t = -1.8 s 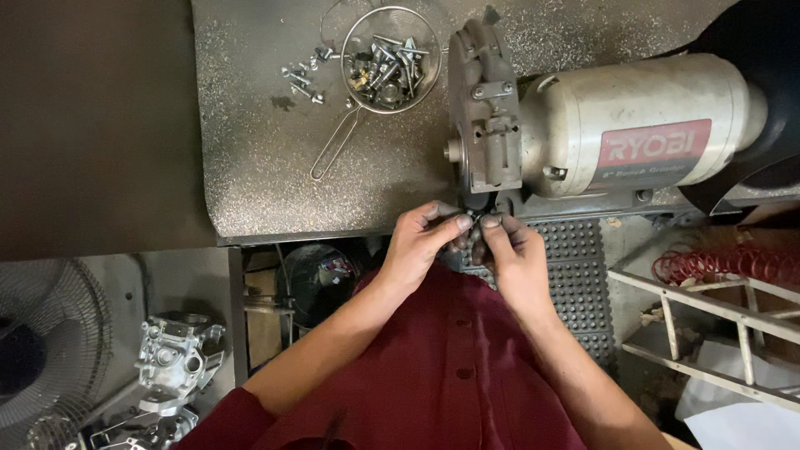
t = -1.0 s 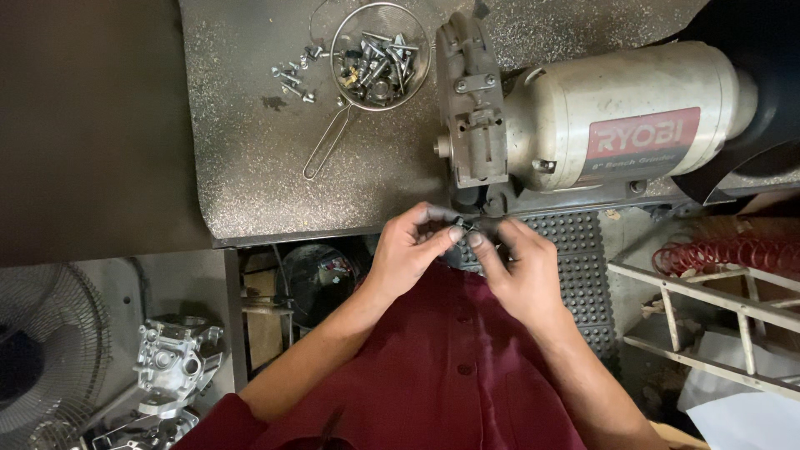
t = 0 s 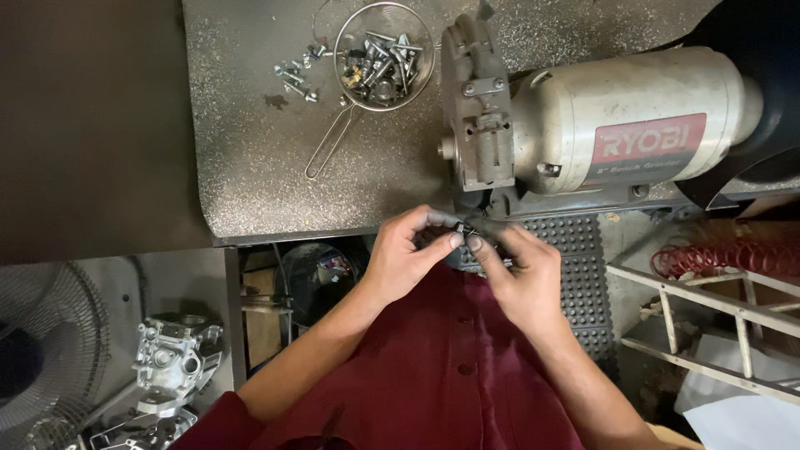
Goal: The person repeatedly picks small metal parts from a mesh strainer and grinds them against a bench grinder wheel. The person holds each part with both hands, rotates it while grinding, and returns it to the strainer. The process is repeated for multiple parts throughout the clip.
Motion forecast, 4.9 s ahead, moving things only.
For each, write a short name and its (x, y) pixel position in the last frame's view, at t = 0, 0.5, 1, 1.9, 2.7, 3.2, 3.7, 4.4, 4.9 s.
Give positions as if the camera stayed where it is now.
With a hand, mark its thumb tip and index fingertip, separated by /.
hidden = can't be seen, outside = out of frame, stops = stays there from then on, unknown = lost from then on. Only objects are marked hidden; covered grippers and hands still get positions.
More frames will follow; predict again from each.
short silver screw: (465, 230) (456, 240) (454, 249) (464, 233) (465, 215) stops
left hand: (460, 237)/(456, 224) (450, 247)/(453, 231) (451, 255)/(454, 239) (460, 242)/(457, 229) (458, 217)/(459, 216) (459, 214)/(458, 214) (463, 216)/(460, 215) (473, 218)/(465, 213) (472, 217)/(465, 215)
right hand: (468, 236)/(469, 230) (474, 243)/(470, 236) (469, 251)/(462, 246) (476, 241)/(478, 232) (475, 213)/(471, 223) (476, 208)/(467, 223) (481, 210)/(474, 225) stops

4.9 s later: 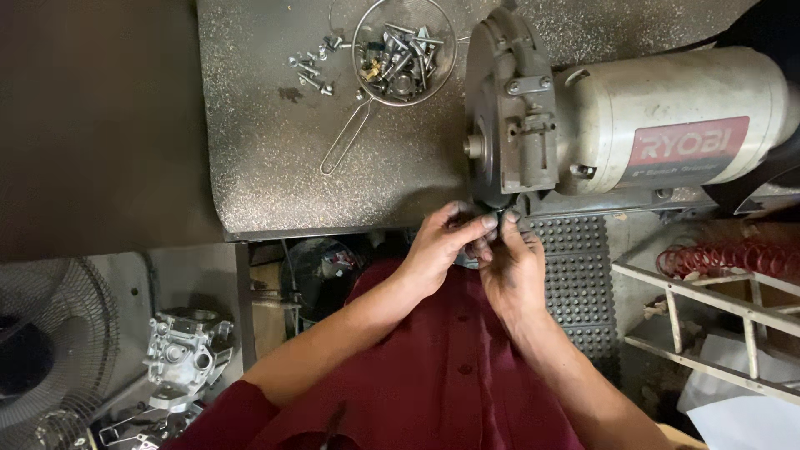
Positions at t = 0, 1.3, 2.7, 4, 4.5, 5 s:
short silver screw: (499, 215) (412, 136) (339, 88) stops
small silver screw: (326, 89) (326, 89) (356, 136) (485, 209) (491, 212) (491, 212)
left hand: (499, 220)/(490, 217) (335, 161)/(333, 148) (332, 127)/(333, 109) (482, 209)/(480, 207) (492, 216)/(488, 216) (489, 211)/(483, 215)
right hand: (509, 213)/(500, 226) (395, 126)/(396, 139) (345, 130)/(351, 136) (494, 217)/(490, 221) (503, 215)/(498, 229) (508, 216)/(500, 228)

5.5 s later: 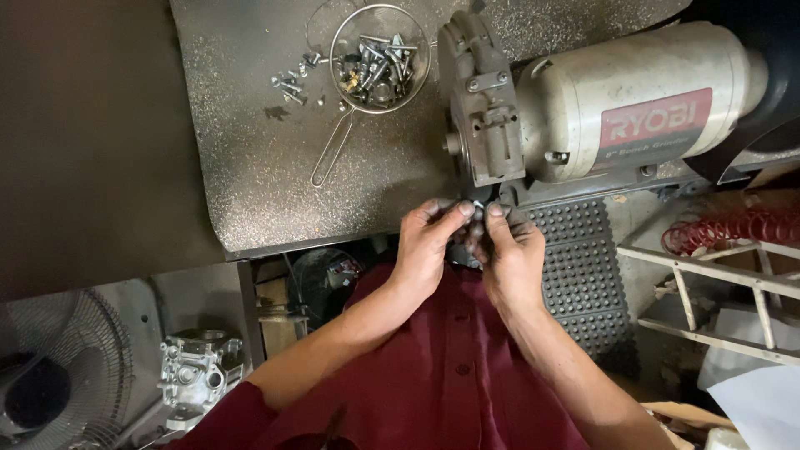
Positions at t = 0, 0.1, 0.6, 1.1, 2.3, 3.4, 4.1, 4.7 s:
right hand: (491, 205)/(482, 220) (490, 207)/(477, 223) (483, 215)/(479, 221) (479, 208)/(474, 217) (484, 205)/(475, 218) (479, 218)/(476, 222) (486, 209)/(483, 216) (490, 210)/(487, 217)

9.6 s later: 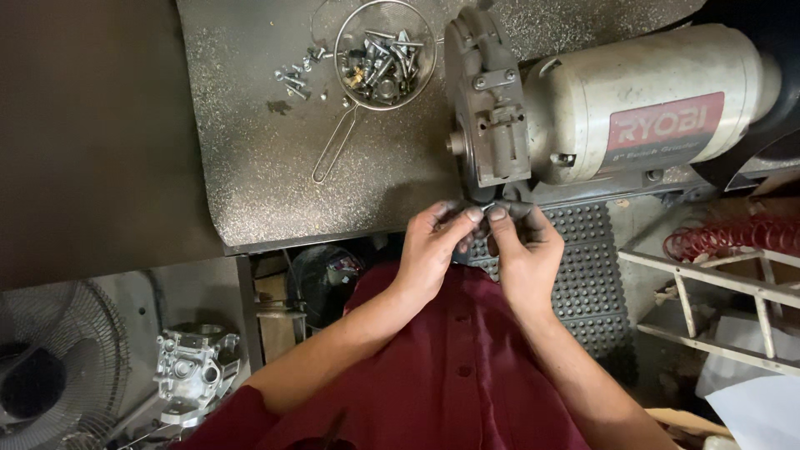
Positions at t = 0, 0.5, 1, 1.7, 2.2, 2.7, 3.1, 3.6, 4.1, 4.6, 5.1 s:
small silver screw: (488, 207) (488, 210) (482, 211) (483, 206) (481, 205) (448, 164) (422, 132) (434, 162) (448, 196) (463, 234) (472, 221)
left hand: (478, 214)/(475, 215) (486, 222)/(479, 213) (478, 222)/(471, 209) (479, 210)/(476, 211) (479, 210)/(475, 211) (453, 219)/(428, 221) (416, 223)/(408, 234) (431, 142)/(427, 132) (439, 154)/(429, 151) (464, 238)/(453, 234) (466, 227)/(461, 217)
right hand: (496, 211)/(491, 215) (498, 214)/(495, 215) (494, 213)/(490, 215) (494, 204)/(490, 212) (492, 204)/(488, 213) (501, 243)/(515, 246) (487, 267)/(486, 274) (490, 252)/(487, 260) (484, 243)/(482, 248) (472, 236)/(467, 236) (479, 230)/(478, 225)

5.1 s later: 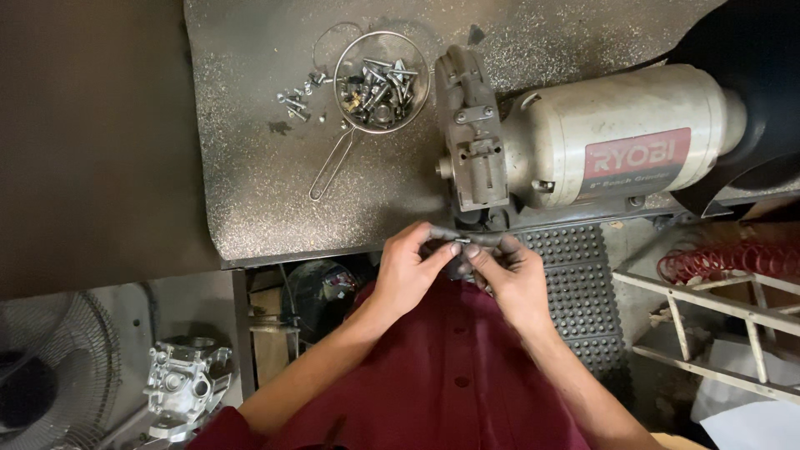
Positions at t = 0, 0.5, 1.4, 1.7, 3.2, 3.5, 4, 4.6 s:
small silver screw: (461, 241) (467, 227) (466, 229) (464, 237) (474, 226) (474, 225) (465, 224) (397, 250)
left hand: (456, 247)/(451, 237) (462, 230)/(461, 232) (464, 233)/(461, 232) (459, 240)/(455, 236) (472, 228)/(465, 228) (474, 229)/(467, 226) (464, 226)/(458, 226) (392, 251)/(394, 239)
right hand: (468, 250)/(467, 244) (475, 230)/(471, 238) (475, 233)/(471, 243) (466, 243)/(468, 246) (478, 233)/(479, 239) (478, 233)/(478, 240) (470, 232)/(468, 235) (409, 251)/(404, 240)

